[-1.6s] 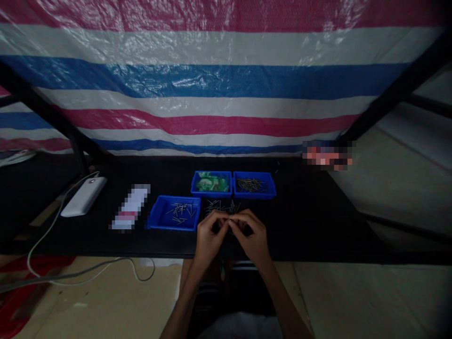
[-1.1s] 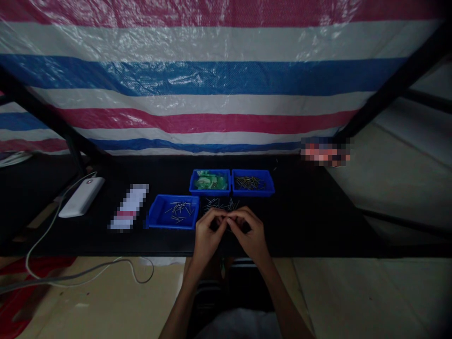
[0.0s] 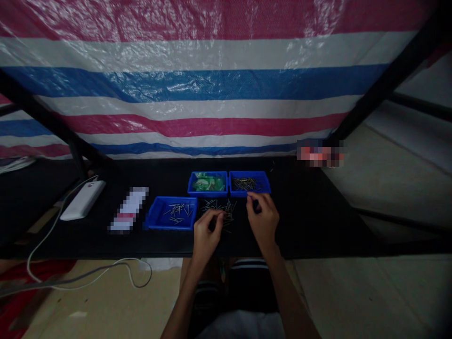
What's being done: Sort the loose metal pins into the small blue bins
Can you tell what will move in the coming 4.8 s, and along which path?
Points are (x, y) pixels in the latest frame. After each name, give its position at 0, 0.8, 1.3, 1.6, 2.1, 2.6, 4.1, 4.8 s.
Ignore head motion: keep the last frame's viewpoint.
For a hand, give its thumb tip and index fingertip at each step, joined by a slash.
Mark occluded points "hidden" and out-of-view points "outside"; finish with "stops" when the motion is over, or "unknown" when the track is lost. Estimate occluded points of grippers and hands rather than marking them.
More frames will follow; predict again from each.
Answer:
right hand: (251, 196)/(248, 192) (244, 215)/(240, 213) (238, 217)/(235, 218) (230, 219)/(227, 220) (229, 220)/(225, 214) (228, 221)/(223, 215) (233, 216)/(231, 213) (233, 206)/(232, 202)

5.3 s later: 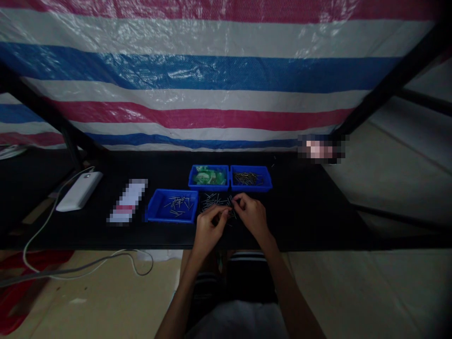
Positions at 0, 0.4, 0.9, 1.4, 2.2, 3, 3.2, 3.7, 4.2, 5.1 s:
thin metal pin: hidden hidden (233, 202) (229, 210) (230, 212) (231, 212) (230, 212) (230, 213) (230, 213) (196, 196)
left hand: (228, 211)/(233, 210) (227, 211)/(232, 210) (227, 211)/(232, 211) (226, 213)/(228, 213) (229, 215)/(231, 212) (229, 215)/(233, 212) (229, 215)/(232, 212) (229, 214)/(230, 214) (229, 215)/(230, 214) (220, 209)/(224, 207)
right hand: (235, 201)/(234, 202) (238, 203)/(234, 197) (236, 203)/(235, 204) (231, 213)/(230, 212) (231, 215)/(229, 214) (231, 215)/(230, 214) (231, 214)/(229, 213) (232, 214)/(229, 214) (232, 214)/(229, 213) (198, 199)/(197, 201)

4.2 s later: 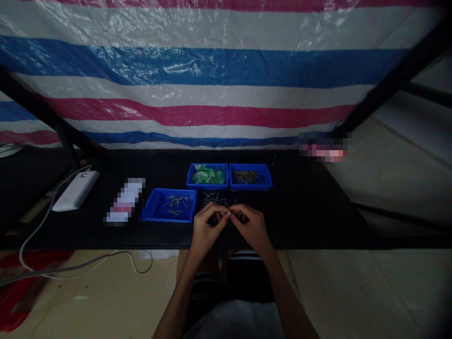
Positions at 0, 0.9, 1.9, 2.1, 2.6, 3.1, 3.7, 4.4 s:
thin metal pin: (230, 212) (194, 195) hidden hidden hidden hidden hidden hidden
thin metal pin: hidden hidden hidden hidden (231, 194) (229, 208) (223, 207) (225, 207)
left hand: (228, 214)/(229, 213) (219, 208)/(223, 205) (224, 208)/(229, 210) (224, 207)/(229, 210) (224, 207)/(229, 210) (226, 211)/(232, 207) stops
right hand: (231, 213)/(228, 212) (196, 198)/(196, 200) (237, 201)/(236, 197) (235, 198)/(236, 195) (233, 196)/(235, 196) (231, 210)/(231, 212) (227, 210)/(224, 208) (227, 211)/(225, 211)

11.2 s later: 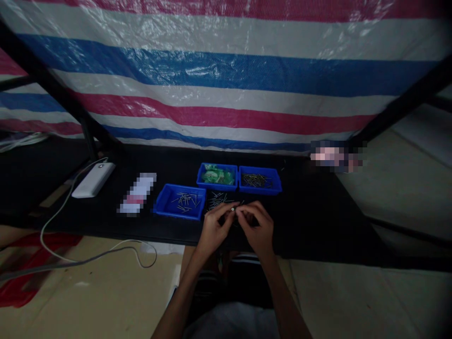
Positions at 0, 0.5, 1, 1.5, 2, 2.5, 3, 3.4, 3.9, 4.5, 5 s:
thin metal pin: (234, 209) (229, 206) (208, 191) hidden hidden hidden hidden hidden hidden hidden hidden
right hand: (239, 211)/(236, 211) (232, 209)/(231, 209) (210, 194)/(206, 194) (245, 217)/(245, 214) (246, 213)/(245, 215) (236, 215)/(233, 214) (236, 214)/(231, 214) (237, 213)/(233, 211) stops

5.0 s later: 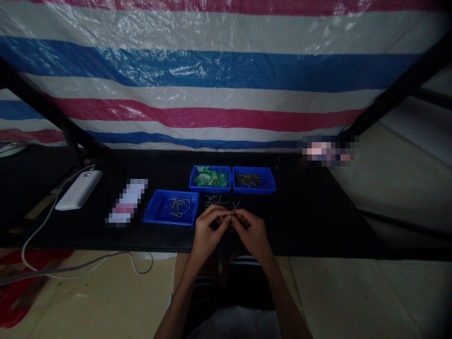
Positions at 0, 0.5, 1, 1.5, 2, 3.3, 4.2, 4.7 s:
right hand: (233, 217)/(229, 215) (233, 217)/(229, 214) (232, 218)/(229, 216) (232, 218)/(229, 217) (232, 219)/(229, 219) (233, 220)/(230, 218) (243, 227)/(240, 224) (240, 215)/(239, 218)

